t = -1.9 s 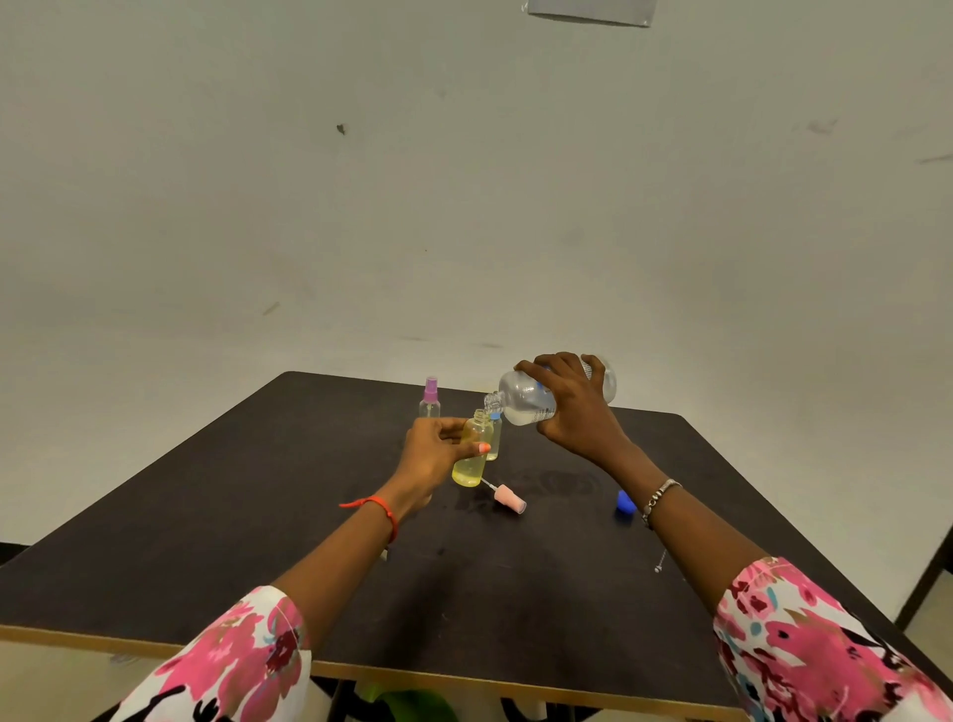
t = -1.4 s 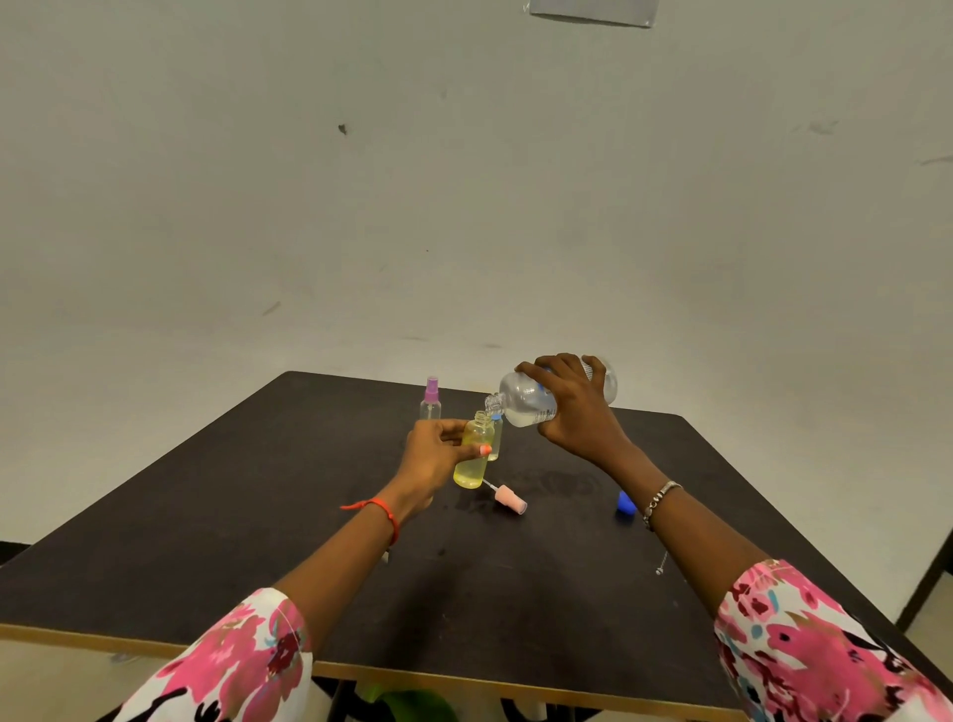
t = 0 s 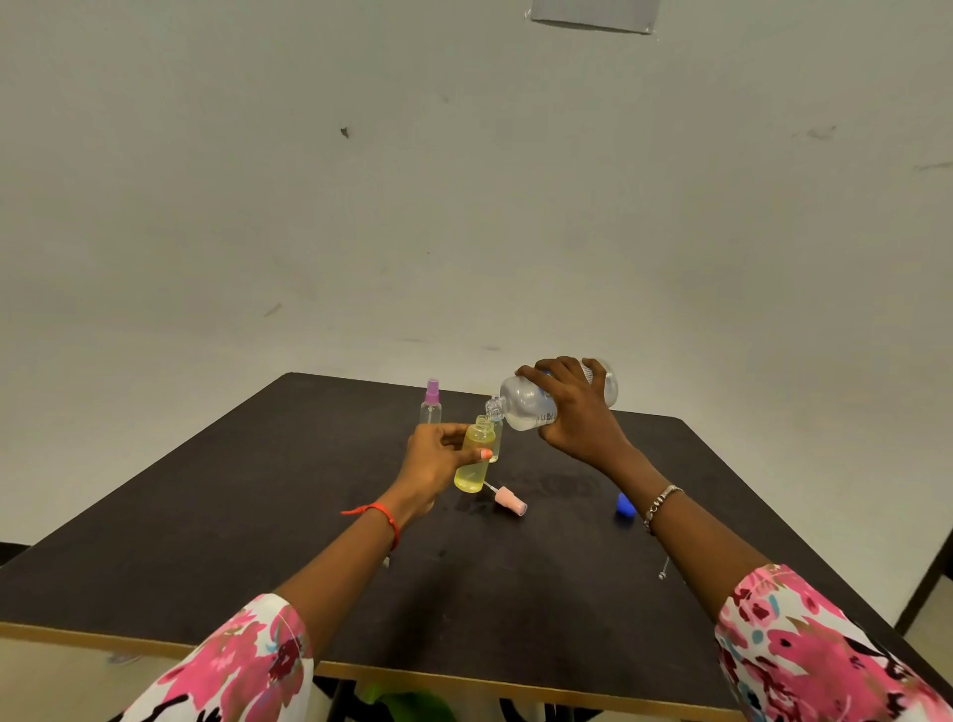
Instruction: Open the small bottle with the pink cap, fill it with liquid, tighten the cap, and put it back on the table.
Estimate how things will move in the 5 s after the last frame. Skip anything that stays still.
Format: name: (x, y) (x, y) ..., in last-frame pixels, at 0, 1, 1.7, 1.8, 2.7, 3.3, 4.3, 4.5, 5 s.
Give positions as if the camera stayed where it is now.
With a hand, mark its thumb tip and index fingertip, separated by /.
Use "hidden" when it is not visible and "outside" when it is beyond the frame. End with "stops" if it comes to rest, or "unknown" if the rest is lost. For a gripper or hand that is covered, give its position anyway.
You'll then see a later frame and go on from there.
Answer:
small yellow bottle: (475, 457) (481, 457) (475, 464) (471, 465) (456, 460) (466, 461) (475, 469) stops
pink spray cap: (509, 502) (509, 502) (509, 502) (509, 502) (517, 449) (529, 372) (484, 418) stops
large clear bottle: (554, 395) (553, 399) (570, 436) (567, 443) stops
left hand: (488, 454)/(479, 431) (493, 454)/(482, 429) (484, 465)/(475, 441) (481, 466)/(472, 443) (466, 462)/(455, 440) (478, 461)/(466, 438) (485, 465)/(479, 442) stops
right hand: (536, 422)/(521, 374) (534, 425)/(526, 376) (550, 438)/(577, 412) (548, 444)/(578, 419) (505, 455)/(509, 440) (519, 378)/(516, 377) (474, 437)/(490, 436) (481, 438)/(480, 429) (464, 417)/(498, 433)

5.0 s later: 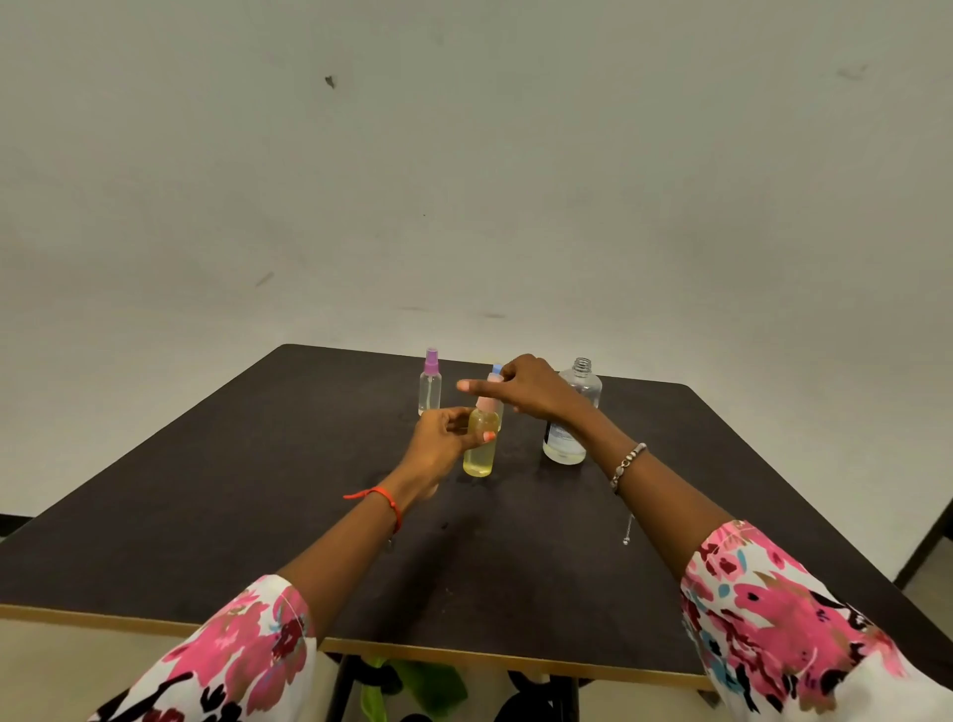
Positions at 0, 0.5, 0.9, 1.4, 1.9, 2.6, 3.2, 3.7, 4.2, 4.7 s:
small yellow bottle: (481, 444) (482, 438) (478, 436) (478, 436) (477, 433) (479, 433) (441, 438) (392, 443) (372, 418) (370, 414)
pink spray cap: (488, 395) (486, 384) (484, 384) (484, 383) (482, 381) (486, 381) (444, 387) (399, 399) (372, 380) (369, 378)
left hand: (491, 437)/(485, 415) (491, 431)/(487, 411) (489, 430)/(486, 407) (489, 428)/(488, 406) (488, 424)/(487, 405) (489, 424)/(484, 408) (453, 430)/(447, 409) (398, 444)/(380, 412) (352, 467)/(347, 427) (350, 457)/(342, 426)
right hand: (464, 387)/(500, 403) (468, 394)/(499, 400) (478, 398)/(487, 402) (477, 402)/(476, 393) (469, 396)/(473, 393) (461, 392)/(490, 402) (433, 401)/(441, 406) (383, 427)/(392, 421) (365, 408)/(377, 402) (363, 422)/(382, 408)

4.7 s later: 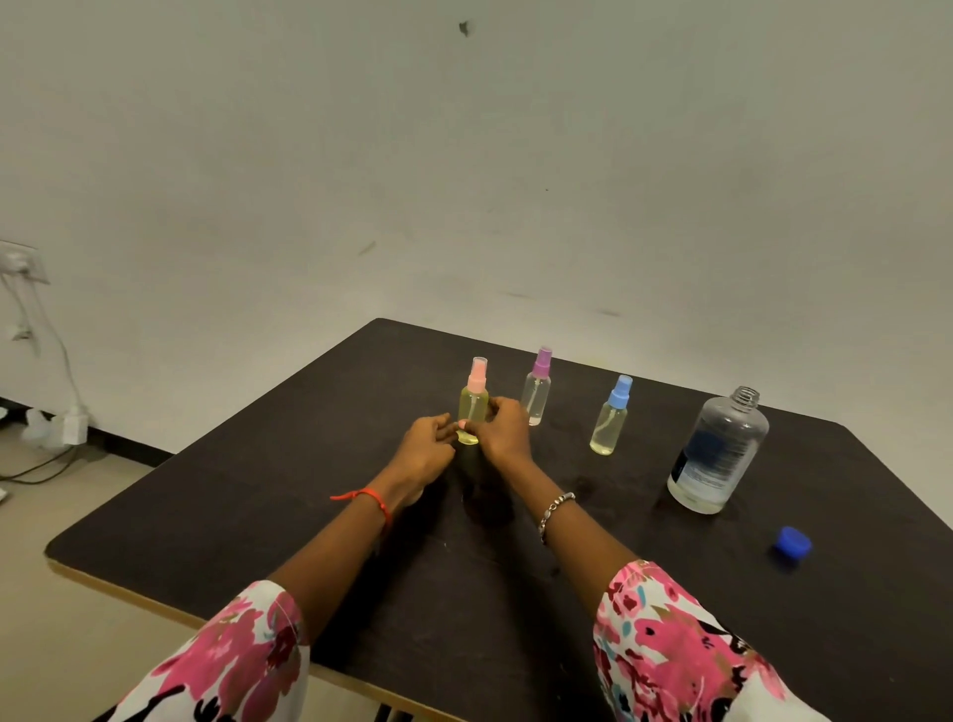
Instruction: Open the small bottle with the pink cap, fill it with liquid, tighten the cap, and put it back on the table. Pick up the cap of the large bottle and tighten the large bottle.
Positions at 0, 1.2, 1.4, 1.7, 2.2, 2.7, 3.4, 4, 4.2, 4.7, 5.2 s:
dark blue screw cap: (794, 542) (794, 542) (794, 542) (794, 542) (794, 542) (788, 530) (758, 387) stops
left hand: (446, 461)/(438, 422) (583, 478)/(572, 438) (577, 477)/(569, 429) (591, 476)/(587, 432) (604, 475)/(607, 463) (720, 483)/(668, 434) (760, 435)/(732, 398) (754, 435)/(731, 396) stops
right hand: (462, 423)/(482, 408) (627, 471)/(626, 445) (612, 443)/(618, 420) (601, 440)/(609, 429) (647, 486)/(653, 491) (780, 521)/(782, 517) (750, 394)/(746, 375) (728, 383)/(758, 389) (743, 390)/(735, 376) (733, 384)/(739, 375) (725, 387)/(743, 386)

